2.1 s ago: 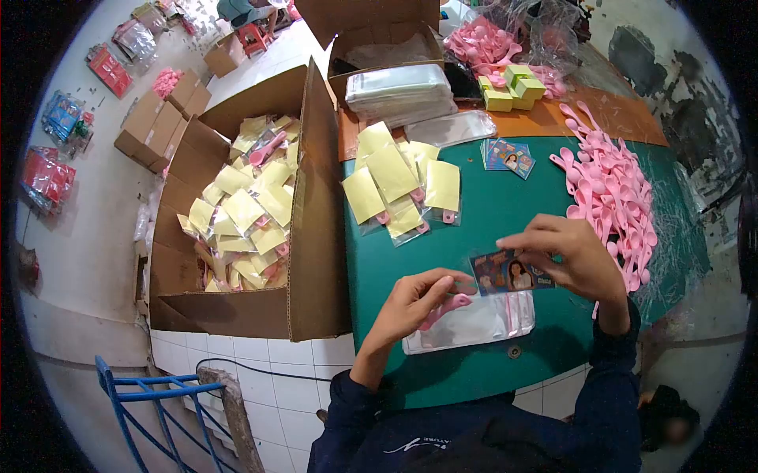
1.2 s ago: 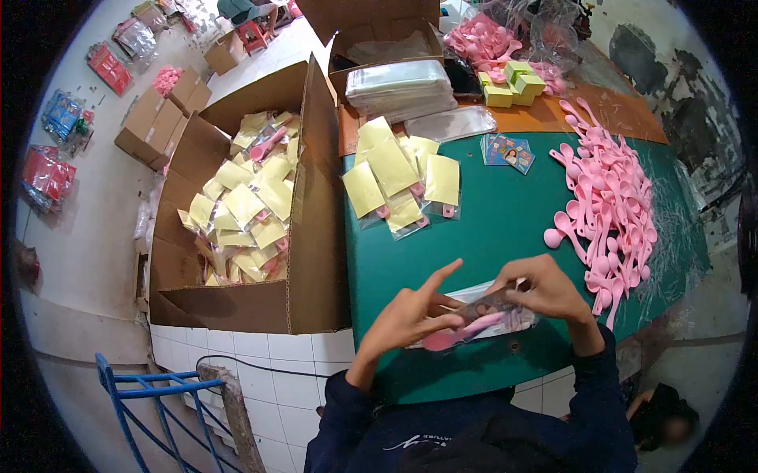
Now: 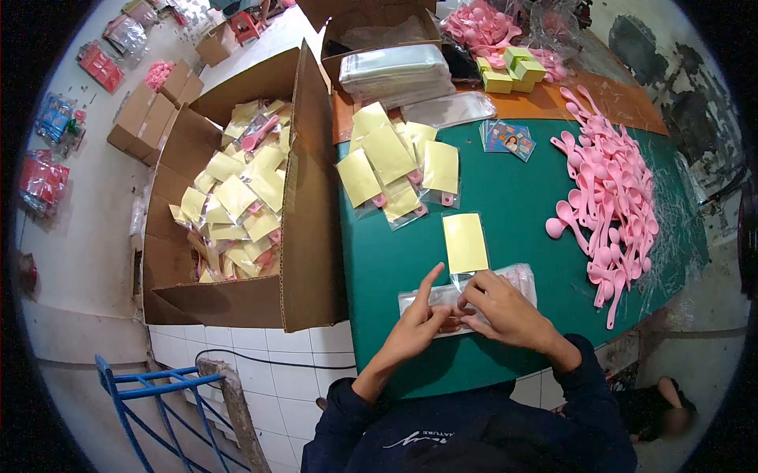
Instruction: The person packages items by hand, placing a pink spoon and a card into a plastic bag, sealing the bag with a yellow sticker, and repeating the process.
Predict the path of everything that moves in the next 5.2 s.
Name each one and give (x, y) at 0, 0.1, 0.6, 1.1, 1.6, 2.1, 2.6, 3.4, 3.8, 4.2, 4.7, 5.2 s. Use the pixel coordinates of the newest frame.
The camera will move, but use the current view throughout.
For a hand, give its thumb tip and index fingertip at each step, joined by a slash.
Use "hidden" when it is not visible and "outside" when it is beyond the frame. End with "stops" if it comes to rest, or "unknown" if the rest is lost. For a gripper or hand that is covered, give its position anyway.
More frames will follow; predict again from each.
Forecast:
picture card with yellow back: (464, 242) (463, 246) (461, 248) (461, 250) (470, 270) (470, 279) (464, 281) (427, 168) stops
pink plastic spoon: hidden hidden (474, 259) (473, 262) (483, 281) (485, 289) (479, 292) (441, 178) stops
clear plastic bag: (465, 255) (465, 259) (464, 260) (463, 262) (472, 286) (471, 287) (465, 288) (429, 175) stops
pink plastic spoon: (572, 225) (572, 225) (572, 225) (572, 225) (572, 225) (572, 225) (572, 225) (572, 225) (551, 247) (534, 257) (533, 248) (495, 275)
left hand: (448, 307)/(439, 266) (449, 306)/(441, 270) (454, 304)/(443, 263) (453, 303)/(465, 292) (455, 329)/(463, 300) (465, 322)/(458, 318) (458, 318)/(451, 308) (488, 291)/(487, 273) (485, 280)/(486, 270) (483, 273)/(479, 261) (482, 269)/(481, 249) (479, 262)/(489, 254)
right hand: (466, 321)/(467, 305) (467, 321)/(470, 307) (465, 327)/(465, 317) (649, 174)/(652, 166) (493, 320)/(495, 304) (497, 305)/(500, 302) (490, 304)/(490, 292) (578, 241)/(582, 230) (566, 257)/(557, 244) (555, 252)/(567, 237) (552, 238)/(573, 218) (515, 248)/(530, 235)

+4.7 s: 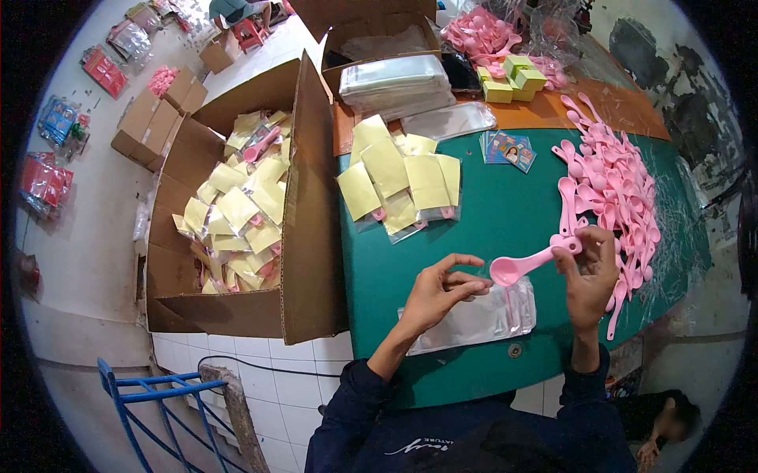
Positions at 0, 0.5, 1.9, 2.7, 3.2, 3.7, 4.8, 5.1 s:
pink plastic spoon: (531, 263) (492, 290) (458, 293) (456, 302) (460, 311) (455, 322) (465, 300) (482, 298)
clear plastic bag: (464, 303) (463, 304) (461, 281) (459, 287) (469, 295) (472, 305) (472, 285) (483, 283)
picture card with yellow back: (519, 156) (519, 156) (502, 264) (521, 258) (505, 281) (500, 296) (476, 276) (478, 276)
left hand: (480, 284)/(480, 263) (477, 276)/(488, 268) (449, 261)/(464, 263) (454, 264)/(468, 267) (466, 276)/(473, 276) (479, 288)/(481, 278) (442, 291)/(439, 258) (442, 297)/(441, 261)
right hand: (551, 252)/(572, 232) (512, 264)/(528, 250) (530, 254)/(512, 236) (545, 250)/(543, 232) (528, 276)/(525, 259) (514, 296)/(521, 277) (499, 283)/(509, 280) (507, 272)/(515, 273)

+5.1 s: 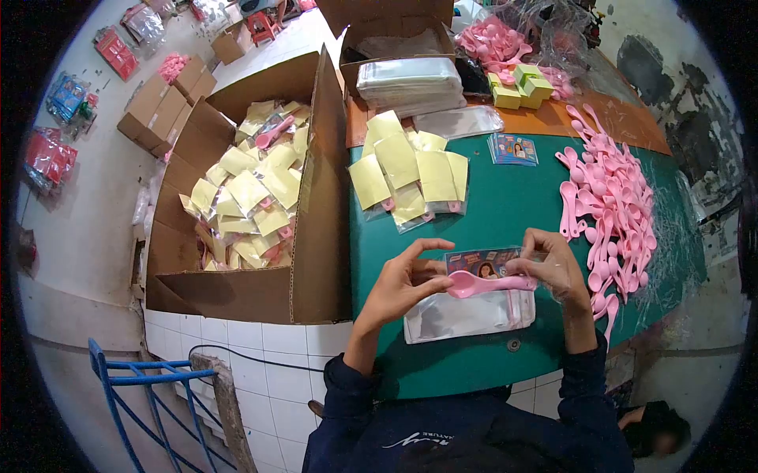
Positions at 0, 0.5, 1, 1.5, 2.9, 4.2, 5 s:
pink plastic spoon: (488, 284) (477, 278) (468, 273) (465, 290) (471, 309) (451, 266) (418, 196)
clear plastic bag: (489, 271) (457, 277) (457, 279) (455, 293) (458, 302) (440, 258) (406, 193)
picture card with yellow back: (483, 266) (456, 262) (456, 263) (453, 276) (457, 296) (437, 249) (404, 187)
pink plastic spoon: hidden (595, 312) (595, 312) (595, 312) (595, 312) (593, 307) (563, 253)
left hand: (449, 282)/(449, 248) (441, 321)/(421, 285) (436, 331)/(423, 291) (442, 327)/(448, 304) (448, 338)/(438, 335) (428, 289)/(427, 260) (484, 293)/(482, 279)
right hand: (511, 262)/(519, 263) (474, 342)/(467, 315) (452, 342)/(455, 329) (580, 247)/(580, 248) (486, 321)/(490, 319) (594, 307)/(607, 290) (569, 266)/(572, 249)

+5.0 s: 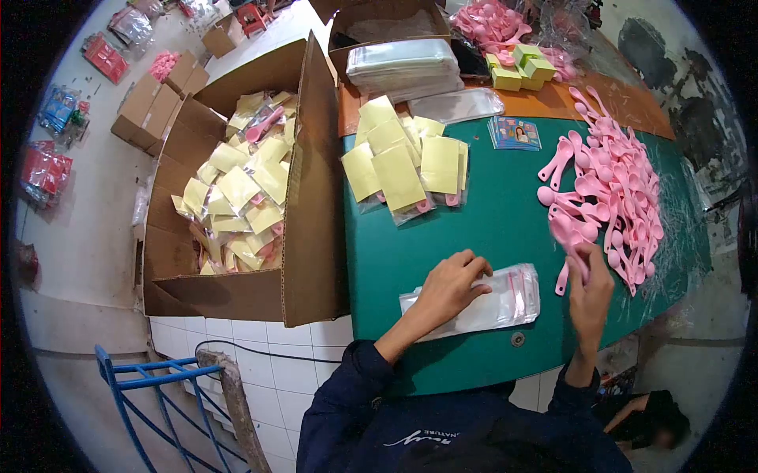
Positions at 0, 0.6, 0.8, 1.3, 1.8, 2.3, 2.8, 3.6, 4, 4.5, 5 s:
pink plastic spoon: (570, 247) (532, 284) (534, 286) (532, 258) (500, 284) (454, 288) (447, 281) (448, 302) (458, 308) (481, 305) hidden
clear plastic bag: (471, 303) (469, 308) (466, 302) (465, 300) (469, 300) (466, 262) (460, 255) (462, 286) (467, 296) (486, 294) (462, 279)
picture card with yellow back: hidden hidden hidden hidden hidden (525, 125) (522, 136) (499, 273) (480, 282) (476, 290) (459, 265)
left hand: (486, 287)/(484, 274) (481, 278)/(479, 268) (480, 277)/(476, 265) (484, 280)/(486, 262) (489, 275)/(496, 258) (446, 245)/(468, 251) (440, 243)/(459, 241) (461, 271)/(466, 273) (446, 295)/(450, 260) (445, 310)/(447, 264) (444, 329)/(429, 287)
right hand: (576, 260)/(579, 242) (551, 283)/(556, 278) (554, 274)/(554, 266) (560, 250)/(562, 232) (522, 268)/(533, 241) (515, 213)/(495, 205) (526, 136)/(533, 125) (507, 265)/(501, 247) (493, 277)/(491, 263) (505, 283)/(503, 272) (477, 326)/(471, 306)

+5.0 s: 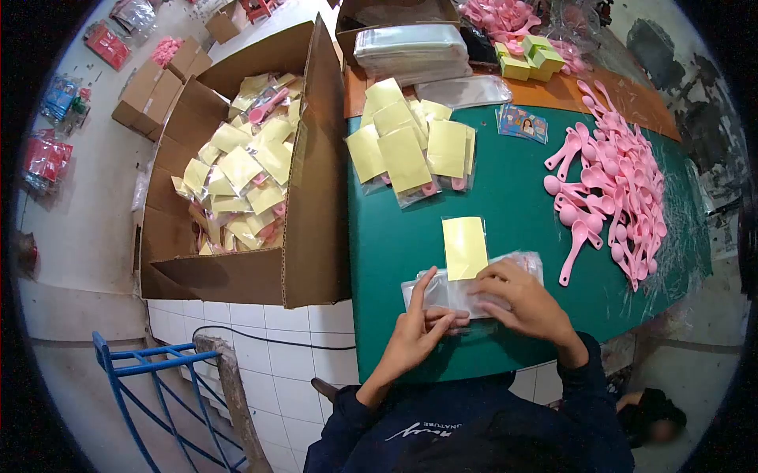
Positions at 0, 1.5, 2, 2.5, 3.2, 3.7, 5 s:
pink plastic spoon: hidden (469, 268) (469, 268) (474, 281) (478, 295) (476, 299) (437, 150)
clear plastic bag: (468, 264) (458, 270) (458, 276) (463, 287) (463, 289) (462, 292) (425, 144)
picture card with yellow back: (465, 248) (456, 253) (456, 254) (459, 268) (463, 282) (461, 285) (423, 136)
pink plastic spoon: (573, 252) (573, 252) (573, 252) (573, 252) (573, 252) (573, 252) (541, 272)
left hand: (448, 315)/(433, 272) (451, 323)/(446, 282) (451, 323)/(459, 303) (449, 339)/(463, 321) (457, 333)/(451, 327) (455, 336)/(453, 317) (493, 267)/(489, 255)
right hand: (482, 312)/(477, 292) (464, 338)/(465, 325) (603, 201)/(601, 200) (480, 323)/(488, 313) (491, 317)/(494, 313) (492, 316)/(488, 298) (562, 264)/(567, 250)

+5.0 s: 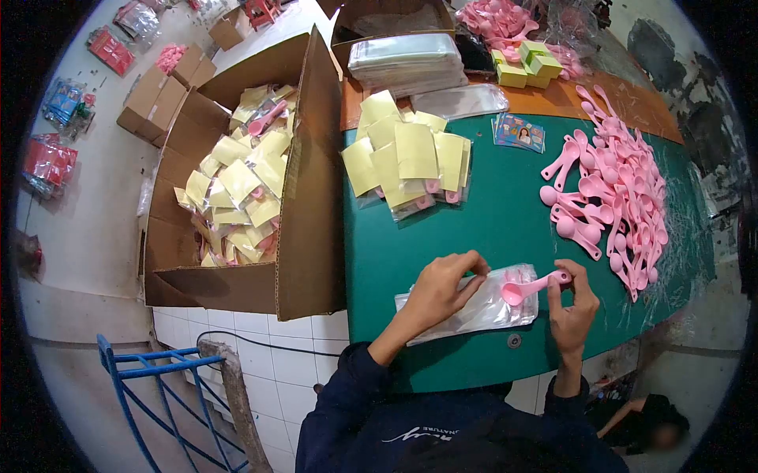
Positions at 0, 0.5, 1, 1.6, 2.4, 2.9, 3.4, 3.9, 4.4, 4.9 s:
pink plastic spoon: (533, 286) (532, 287) (535, 278) (513, 281) (443, 291) (447, 288) (456, 290) (456, 309) (452, 309) (448, 315)
clear plastic bag: (468, 304) (467, 303) (463, 298) (466, 302) (451, 269) (463, 265) (462, 279) (462, 305) (458, 308) (453, 309)
picture card with yellow back: (529, 136) (529, 136) (529, 136) (529, 136) (526, 129) (532, 125) (516, 257) (499, 293) (500, 289) (488, 290)
left hand: (484, 281)/(481, 269) (485, 287)/(486, 274) (480, 280)/(472, 271) (488, 281)/(493, 263) (429, 253)/(463, 255) (448, 243)/(473, 244) (466, 261)/(476, 264) (477, 284)/(488, 260) (483, 287)/(495, 259) (485, 283)/(466, 210)
right hand: (554, 279)/(560, 264) (553, 280)/(559, 264) (557, 271)/(563, 256) (540, 262)/(545, 246) (530, 134)/(532, 116) (554, 124)/(548, 117) (531, 245)/(522, 231) (497, 282)/(504, 264) (502, 283)/(516, 265) (497, 292)/(491, 265)

